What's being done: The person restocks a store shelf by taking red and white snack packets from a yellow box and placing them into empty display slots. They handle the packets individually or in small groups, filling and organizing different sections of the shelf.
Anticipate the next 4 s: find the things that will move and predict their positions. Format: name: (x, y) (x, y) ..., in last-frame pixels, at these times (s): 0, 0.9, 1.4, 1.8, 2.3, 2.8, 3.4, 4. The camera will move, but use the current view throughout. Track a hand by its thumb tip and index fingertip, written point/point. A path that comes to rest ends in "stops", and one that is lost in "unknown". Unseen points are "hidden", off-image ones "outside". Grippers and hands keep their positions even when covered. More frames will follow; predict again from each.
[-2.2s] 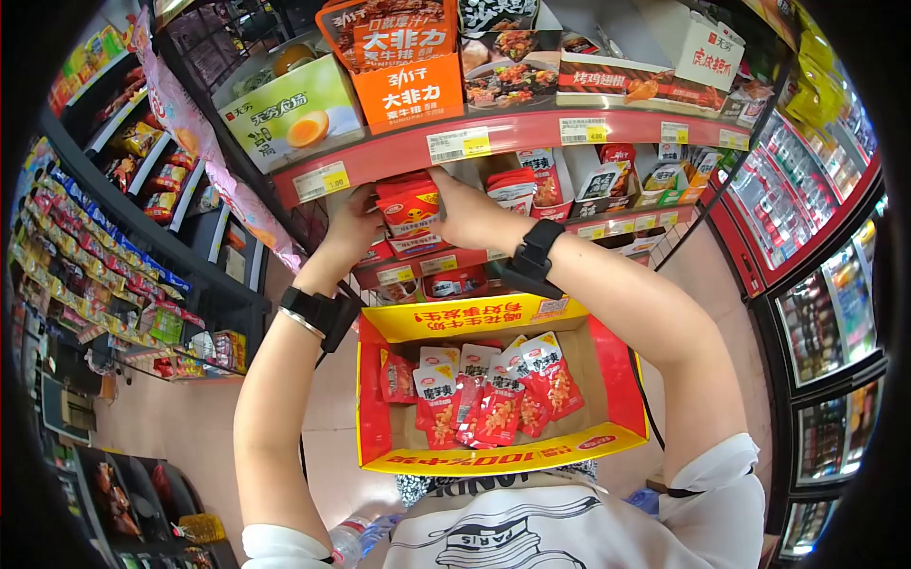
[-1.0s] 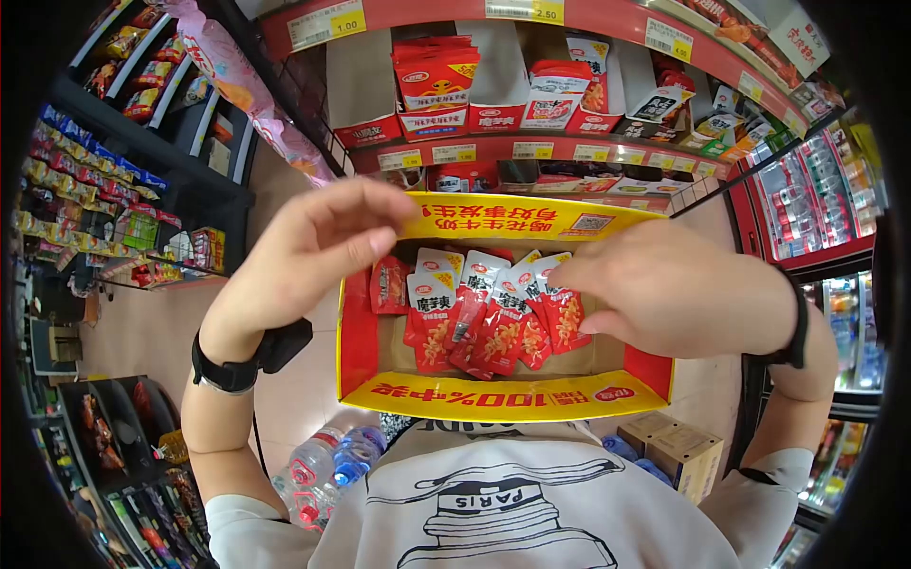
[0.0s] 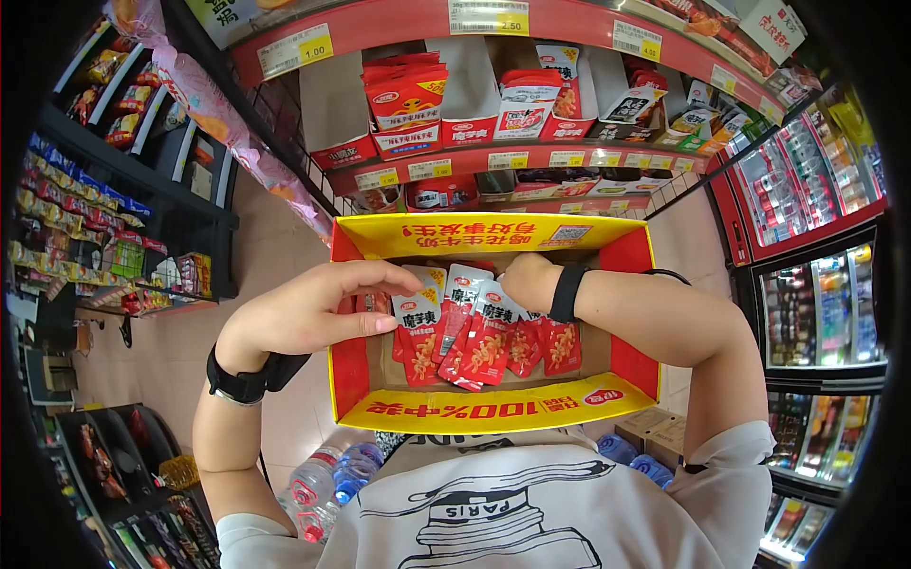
bunch of red and white snack packets: (559, 334) (483, 322) (501, 176) (543, 133) (569, 93) (504, 79) (498, 86) (473, 99)
left hand: (395, 327)/(418, 291) (424, 337)/(433, 267) (466, 221)/(462, 213) (505, 169)/(492, 168) (481, 150)/(464, 109) (475, 192)/(447, 135) (478, 177)/(444, 116) (476, 192)/(461, 147)
right hand: (523, 295)/(524, 292) (523, 297)/(518, 280) (516, 164)/(505, 164) (547, 142)/(531, 118) (581, 103)/(575, 95) (524, 82)/(513, 69) (521, 87)/(503, 71) (481, 103)/(473, 78)

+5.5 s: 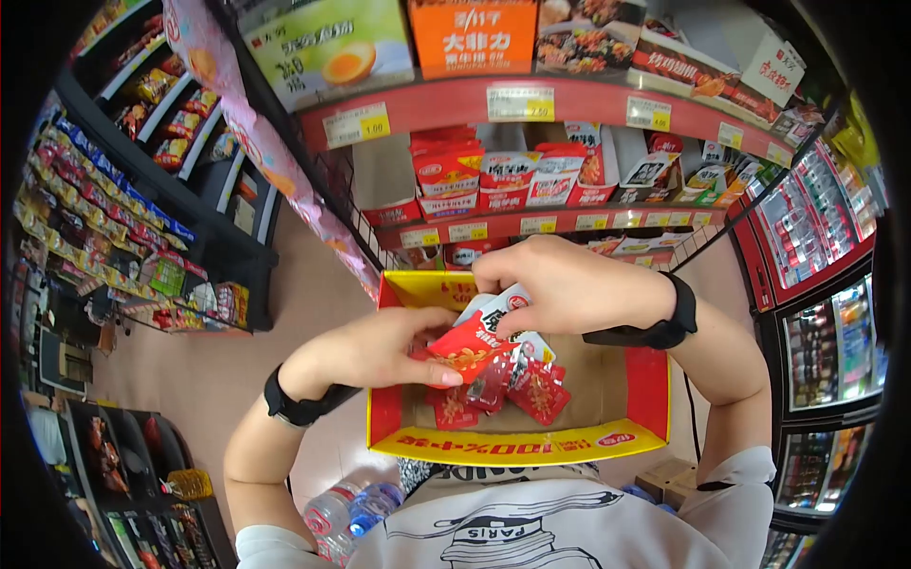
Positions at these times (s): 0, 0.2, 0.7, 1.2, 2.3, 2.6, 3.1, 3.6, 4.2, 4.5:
bunch of red and white snack packets: (480, 334) (500, 307) (571, 201) (566, 175) (533, 167) (509, 168) (520, 176) (512, 176) stops
left hand: (462, 381)/(460, 333) (485, 348)/(484, 323) (531, 246)/(518, 209) (486, 182)/(507, 164) (491, 172)/(497, 133) (504, 175)/(510, 128) (494, 158)/(500, 123) (506, 153)/(504, 149) (493, 188)/(506, 155) (446, 322)/(462, 299)
right hand: (508, 333)/(497, 300) (526, 301)/(538, 258) (589, 209)/(581, 196) (582, 186)/(580, 165) (559, 153)/(553, 149) (530, 154)/(530, 153) (541, 154)/(535, 146) (542, 168)/(541, 162) (562, 257)/(564, 250) (521, 363)/(520, 361)

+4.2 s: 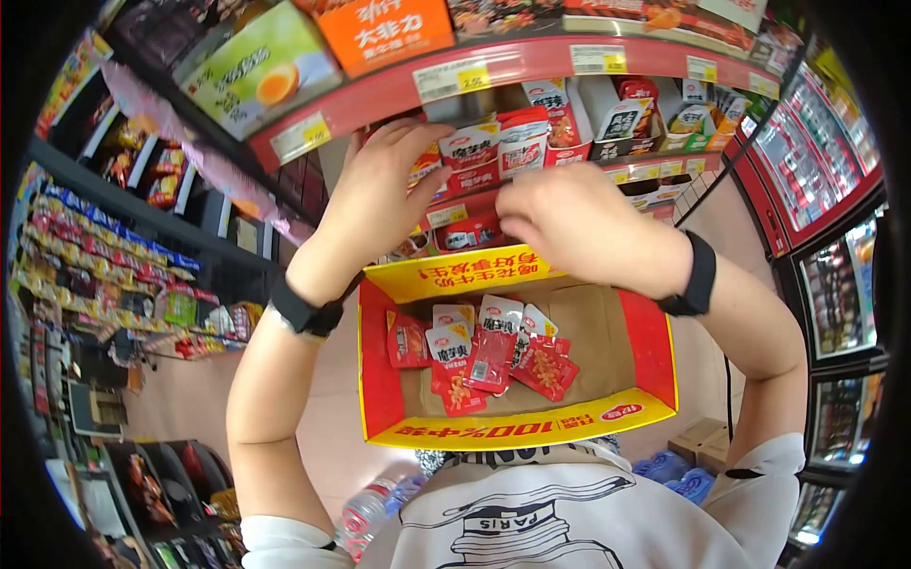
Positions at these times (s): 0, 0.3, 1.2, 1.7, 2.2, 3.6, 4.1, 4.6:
bunch of red and white snack packets: (453, 363) (453, 363) (446, 365) (421, 266) (509, 168) (464, 147) stops
left hand: (438, 170)/(445, 134) (414, 311)/(427, 285) (403, 339)/(409, 310) (428, 341)/(422, 283) (477, 217)/(467, 177) (439, 151)/(452, 125) (452, 154)/(461, 123) (446, 169)/(463, 123)
right hand: (524, 227)/(526, 219) (511, 342)/(511, 339) (455, 346)/(449, 333) (441, 242)/(442, 221) (522, 176)/(512, 152) (484, 132)/(482, 136) (494, 140)/(491, 142) (513, 154)/(516, 139)

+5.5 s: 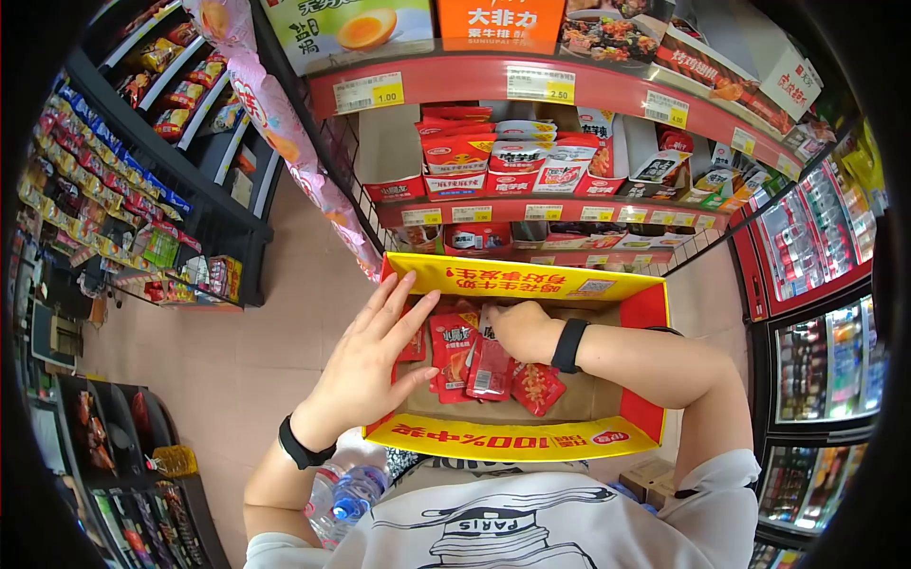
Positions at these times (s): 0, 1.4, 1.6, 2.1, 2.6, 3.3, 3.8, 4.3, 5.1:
bunch of red and white snack packets: (491, 356) (450, 346) (455, 348) (457, 355) (442, 321) (507, 281) (597, 175) (546, 141) (527, 141)
right hand: (504, 339)/(494, 310) (510, 366)/(496, 339) (501, 370)/(483, 340) (499, 361)/(495, 356) (497, 284)/(483, 274) (519, 299)/(506, 263) (627, 169)/(620, 160) (586, 140)/(582, 126) (560, 136)/(547, 125)

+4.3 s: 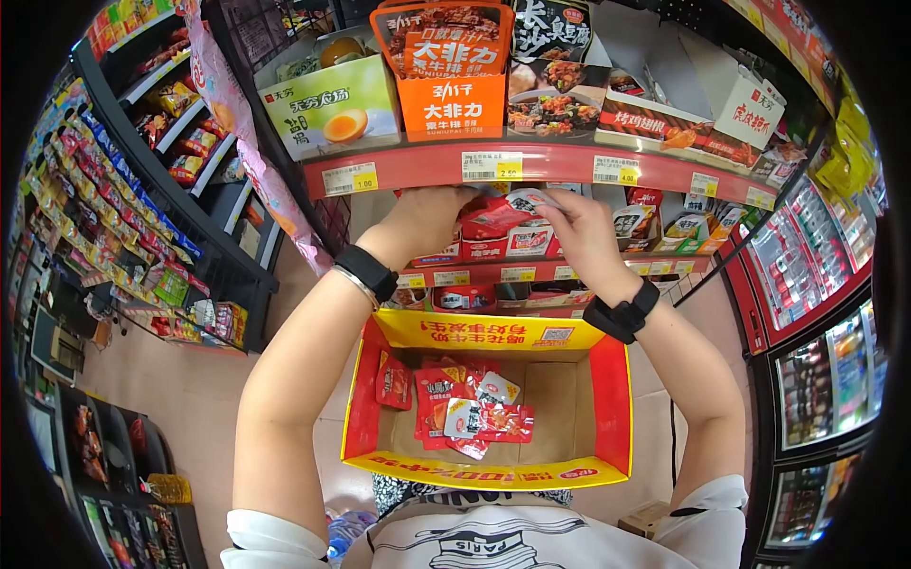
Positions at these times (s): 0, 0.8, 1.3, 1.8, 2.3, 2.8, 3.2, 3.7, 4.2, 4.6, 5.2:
bunch of red and white snack packets: (504, 213) (487, 214) (488, 215) (483, 218) (483, 221) (486, 226) (491, 220) stops
left hand: (459, 223)/(478, 192) (463, 220)/(469, 194) (462, 224)/(466, 195) (466, 224)/(473, 194) (471, 218)/(473, 196) (465, 233)/(483, 196) (473, 211)/(486, 166) (481, 211)/(475, 173) (480, 229)/(480, 191) (476, 223)/(485, 184) (477, 217)/(474, 199)
right hand: (540, 209)/(537, 195) (517, 207)/(505, 198) (515, 207)/(501, 199) (495, 207)/(492, 206) (491, 206)/(499, 205) (511, 246)/(506, 218) (503, 384)/(501, 375) (497, 391)/(490, 372) (491, 407)/(485, 372) (487, 400)/(483, 395) (484, 406)/(478, 395)

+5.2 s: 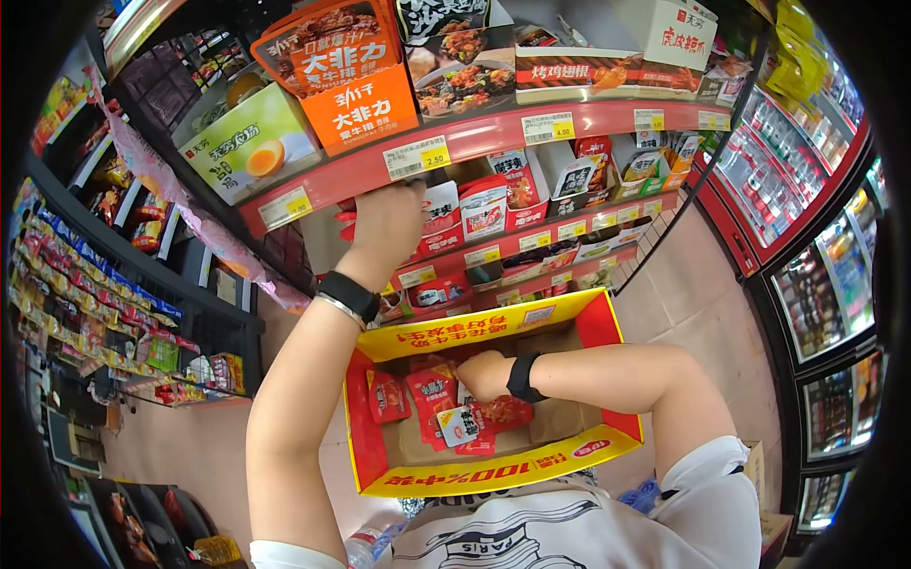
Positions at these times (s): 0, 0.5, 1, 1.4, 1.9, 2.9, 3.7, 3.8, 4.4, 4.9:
pair of red and white snack packets: (483, 418) (478, 425) (471, 426) (438, 346) (458, 329) (479, 346) (513, 380) (524, 375) (586, 184) (578, 170)
left hand: (421, 212)/(413, 195) (440, 214)/(431, 168) (390, 296)/(387, 264) (429, 369)/(431, 326) (438, 331)/(444, 324) (460, 270)/(453, 259) (531, 335)/(527, 320) (534, 333)/(537, 315) (523, 217)/(529, 173) (512, 196)/(515, 160)
right hand: (481, 395)/(473, 386) (483, 420)/(466, 398) (477, 404)/(467, 399) (488, 347)/(461, 308) (516, 249)/(497, 273) (554, 281)/(541, 255) (553, 329)/(549, 299) (565, 316)/(562, 268) (588, 187)/(585, 175) (584, 174)/(580, 164)

